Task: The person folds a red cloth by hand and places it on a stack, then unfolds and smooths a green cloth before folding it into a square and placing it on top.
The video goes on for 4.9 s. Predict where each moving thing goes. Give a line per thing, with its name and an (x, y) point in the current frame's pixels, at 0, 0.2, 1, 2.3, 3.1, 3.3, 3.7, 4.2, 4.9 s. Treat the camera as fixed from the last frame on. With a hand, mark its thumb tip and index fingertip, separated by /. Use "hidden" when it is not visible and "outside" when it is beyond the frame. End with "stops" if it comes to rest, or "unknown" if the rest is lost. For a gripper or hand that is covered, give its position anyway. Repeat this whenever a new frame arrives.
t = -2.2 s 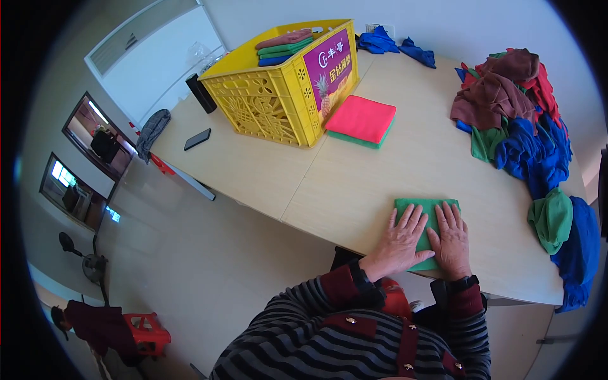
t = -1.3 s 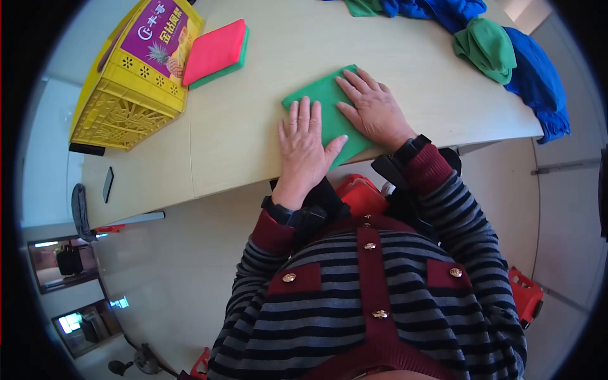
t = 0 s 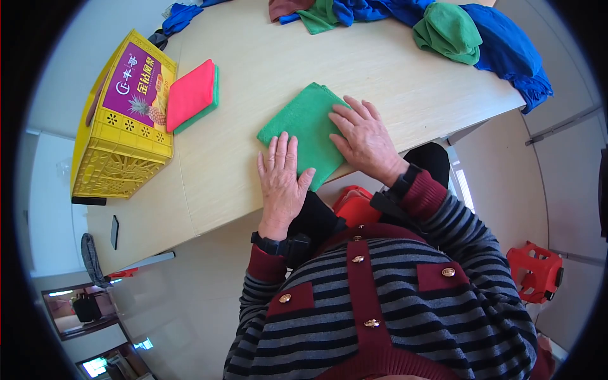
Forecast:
left hand: (313, 167)/(290, 137) (320, 176)/(295, 145) (326, 136)/(305, 110) unknown
right hand: (333, 140)/(331, 114) (337, 139)/(337, 118) (307, 139)/(308, 106) unknown

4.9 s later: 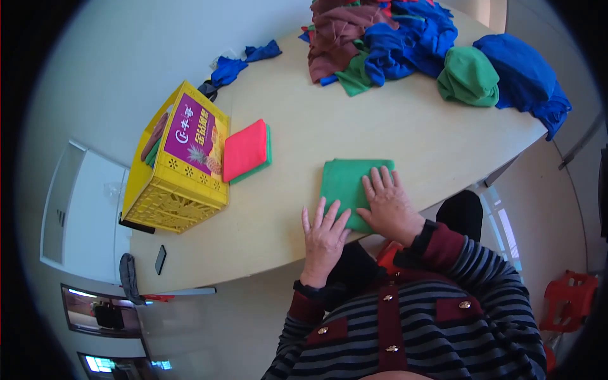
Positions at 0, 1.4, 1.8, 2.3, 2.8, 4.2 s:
small folded green cloth: (356, 193) (347, 196) (354, 197) (348, 197) (335, 222) (237, 144)
left hand: (343, 225)/(345, 205) (347, 220)/(323, 198) (345, 216)/(321, 193) (349, 222)/(328, 200) (327, 267)/(329, 259) (223, 153)/(227, 151)
right hand: (357, 207)/(364, 173) (360, 188)/(357, 160) (378, 132)/(374, 102) (344, 200)/(336, 175) (339, 213)/(330, 188) (393, 190)/(391, 166)

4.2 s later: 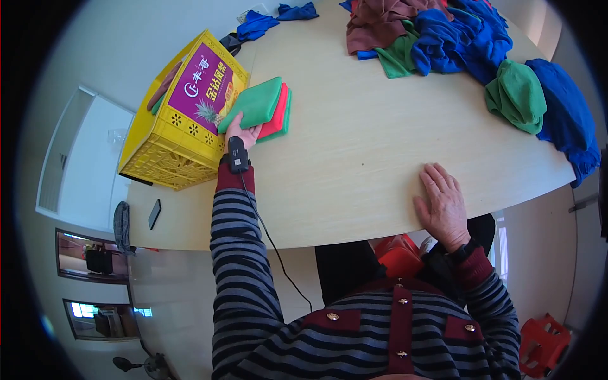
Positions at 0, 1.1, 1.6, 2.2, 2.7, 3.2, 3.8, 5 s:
green cloth: (517, 95) (520, 92) (363, 143) (353, 141) (364, 153) (352, 163) (327, 170) (389, 163)
left hand: (235, 112)/(240, 111) (324, 215)/(328, 217) (323, 217)/(328, 218) (365, 114)/(362, 103) (342, 175)/(348, 167) (297, 178)/(293, 168) (191, 148)/(194, 127) (329, 217)/(330, 213)
right hand: (419, 198)/(424, 171) (523, 89)/(525, 97) (403, 209)/(393, 196) (408, 128)/(403, 125) (426, 159)/(424, 149) (417, 164)/(413, 151) (498, 74)/(490, 64) (473, 191)/(472, 186)

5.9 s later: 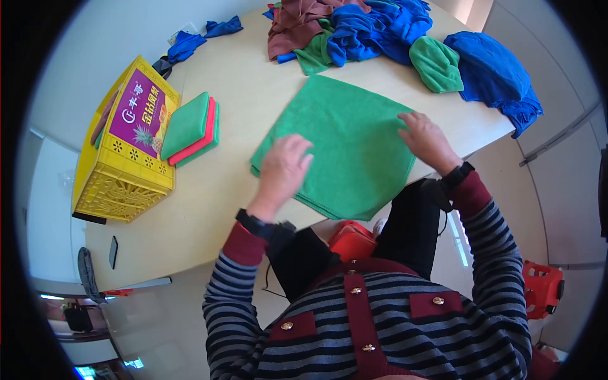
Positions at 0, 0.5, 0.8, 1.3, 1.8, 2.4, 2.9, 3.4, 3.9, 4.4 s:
green cloth: (340, 145) (316, 152) (300, 163) (300, 163) (303, 162) (307, 164) (315, 166) (321, 168) stops
left hand: (310, 158)/(308, 145) (247, 189)/(239, 182) (246, 226)/(242, 222) (263, 137)/(254, 119) (267, 147)/(257, 126) (264, 186)/(254, 163) (296, 209)/(287, 183) (288, 225)/(279, 200) (380, 201)/(384, 191) (375, 185)/(378, 182)
right hand: (405, 127)/(403, 118) (346, 127)/(349, 109) (310, 132)/(312, 112) (295, 118)/(301, 96) (328, 132)/(335, 102) (355, 158)/(366, 131) (307, 201)/(309, 169) (406, 175)/(407, 150) (403, 202)/(401, 190) (396, 191)/(397, 183)

